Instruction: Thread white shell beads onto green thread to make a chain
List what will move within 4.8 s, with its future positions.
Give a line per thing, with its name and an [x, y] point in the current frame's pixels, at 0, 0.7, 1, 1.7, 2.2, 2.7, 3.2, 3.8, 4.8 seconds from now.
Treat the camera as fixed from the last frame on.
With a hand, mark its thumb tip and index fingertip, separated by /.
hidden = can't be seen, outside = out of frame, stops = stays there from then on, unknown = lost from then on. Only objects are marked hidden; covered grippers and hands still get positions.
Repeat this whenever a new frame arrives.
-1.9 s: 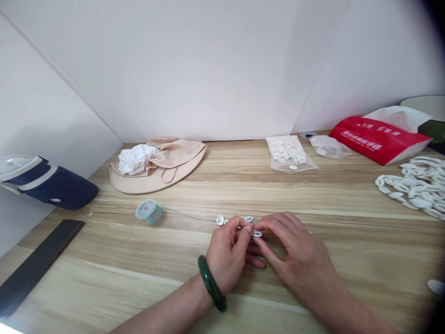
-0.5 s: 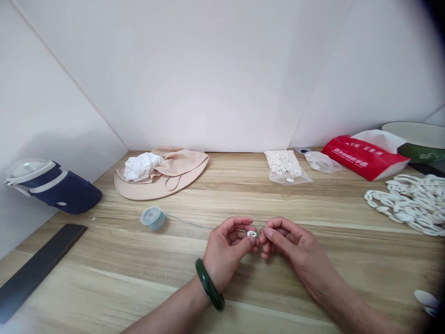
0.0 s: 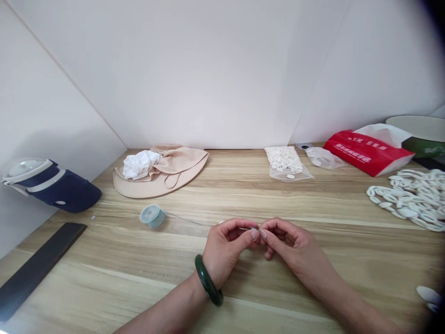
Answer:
left hand: [260, 232]/[260, 229] [260, 233]/[257, 227] [260, 232]/[254, 222] [260, 233]/[255, 224] [259, 235]/[256, 226] [262, 236]/[259, 229] [257, 228]/[257, 232] [260, 233]/[256, 222] [261, 235]/[257, 224]

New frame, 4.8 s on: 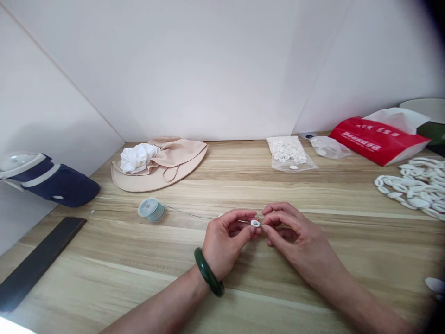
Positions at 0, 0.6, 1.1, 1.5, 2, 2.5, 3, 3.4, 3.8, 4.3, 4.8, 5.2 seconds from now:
green thread: [261, 223] [262, 224] [263, 225] [262, 226] [262, 224] [263, 226] [262, 235] [262, 233] [266, 217] [263, 220] [264, 225] [262, 227]
left hand: [263, 228]/[258, 216] [264, 229]/[260, 218] [264, 230]/[261, 219] [263, 230]/[260, 218] [263, 230]/[261, 220] [262, 229]/[264, 225] [259, 223]/[259, 230] [260, 226]/[262, 229] [264, 229]/[261, 223] [258, 221]/[253, 208] [260, 226]/[257, 214] [258, 222]/[256, 218]
right hand: [266, 225]/[264, 232] [266, 225]/[265, 231] [265, 225]/[266, 231] [268, 226]/[266, 233] [264, 225]/[264, 230] [265, 219]/[267, 223] [260, 223]/[262, 225] [261, 225]/[263, 229] [274, 213]/[276, 219] [294, 210]/[288, 213] [273, 218]/[272, 220] [267, 222]/[264, 226]

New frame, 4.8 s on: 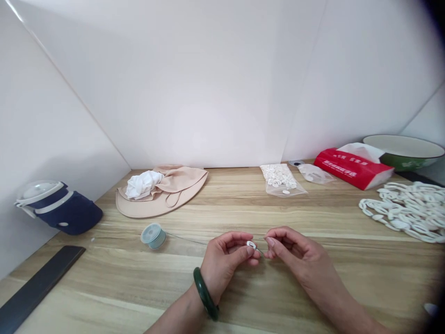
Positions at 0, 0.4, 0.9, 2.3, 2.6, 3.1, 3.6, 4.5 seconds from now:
white cowrie shell bead: [251, 245] [250, 245] [251, 250] [253, 245] [255, 248] [255, 248] [255, 251] [264, 249]
green thread: [261, 249] [260, 251] [258, 251] [260, 246] [261, 246] [261, 248] [259, 250] [253, 253]
left hand: [258, 248]/[255, 238] [256, 245]/[254, 242] [256, 243]/[254, 248] [259, 249]/[257, 242] [260, 252]/[259, 243] [261, 253]/[257, 237] [263, 255]/[257, 234] [241, 233]/[237, 218]
right hand: [268, 241]/[269, 243] [264, 245]/[262, 250] [262, 249]/[259, 251] [263, 245]/[264, 254] [263, 248]/[262, 255] [264, 248]/[262, 258] [263, 252]/[259, 257] [267, 252]/[264, 248]

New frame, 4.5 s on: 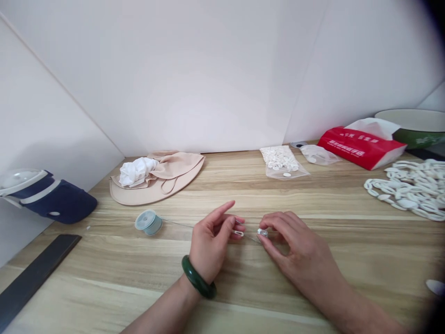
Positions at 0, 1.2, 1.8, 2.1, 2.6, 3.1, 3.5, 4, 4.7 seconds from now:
white cowrie shell bead: [262, 232] [257, 235] [307, 240] [309, 239] [282, 232] [256, 226] [249, 227] [244, 230] [245, 221]
green thread: [250, 237] [258, 226] [279, 219] [279, 220] [270, 222] [269, 215] [259, 223] [253, 230] [259, 222]
left hand: [238, 217]/[234, 202] [254, 247]/[260, 207] [243, 237]/[262, 220] [239, 233]/[255, 223] [317, 244]/[322, 243] [256, 217]/[262, 219] [249, 220]/[256, 221] [250, 220]/[250, 226] [247, 219]/[247, 216]
right hand: [265, 235]/[262, 231] [277, 222]/[269, 229] [301, 193]/[294, 195] [299, 192]/[292, 196] [309, 192]/[301, 195] [276, 214]/[273, 221] [265, 229]/[263, 239] [259, 235]/[257, 236] [268, 229]/[267, 233]

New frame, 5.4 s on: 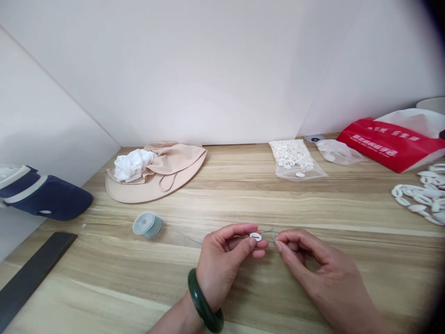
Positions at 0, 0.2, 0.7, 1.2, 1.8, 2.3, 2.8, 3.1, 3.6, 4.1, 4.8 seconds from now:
white cowrie shell bead: [255, 237] [257, 238] [257, 239] [256, 238] [256, 239] [256, 238] [256, 238] [254, 239] [256, 252] [256, 242] [257, 238]
green thread: [269, 235] [269, 235] [269, 236] [267, 238] [265, 243] [265, 243] [265, 242] [266, 238] [264, 240] [269, 227] [268, 237]
left hand: [259, 237]/[259, 229] [262, 240]/[261, 232] [263, 241]/[262, 232] [262, 239]/[260, 230] [262, 242]/[260, 230] [260, 240]/[260, 230] [262, 241]/[259, 230] [254, 232]/[260, 230] [261, 238]/[262, 248] [261, 240]/[262, 229] [261, 239]/[260, 230]
right hand: [279, 245]/[278, 250] [279, 245]/[277, 251] [278, 246]/[275, 250] [275, 250]/[271, 256] [271, 253]/[266, 260] [268, 252]/[265, 256] [270, 253]/[266, 258] [274, 251]/[272, 256] [271, 249]/[268, 250] [281, 245]/[281, 249] [279, 246]/[277, 252]

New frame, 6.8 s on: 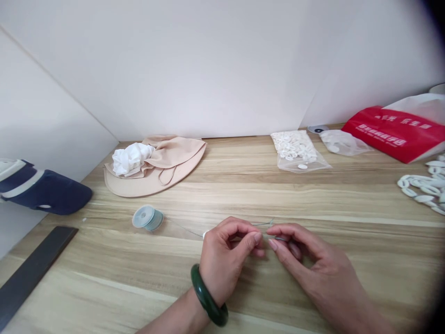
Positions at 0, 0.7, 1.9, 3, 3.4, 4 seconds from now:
white cowrie shell bead: hidden [256, 227] [258, 232] stops
left hand: [263, 234]/[264, 240] [262, 230]/[260, 221] [266, 238]/[266, 226] [272, 241]/[269, 228] [269, 239]/[266, 227] [263, 231]/[270, 229]
right hand: [274, 242]/[271, 238] [282, 234]/[280, 238] [280, 236]/[278, 237] [279, 237]/[276, 241] [276, 240]/[273, 242] [277, 233]/[276, 238]

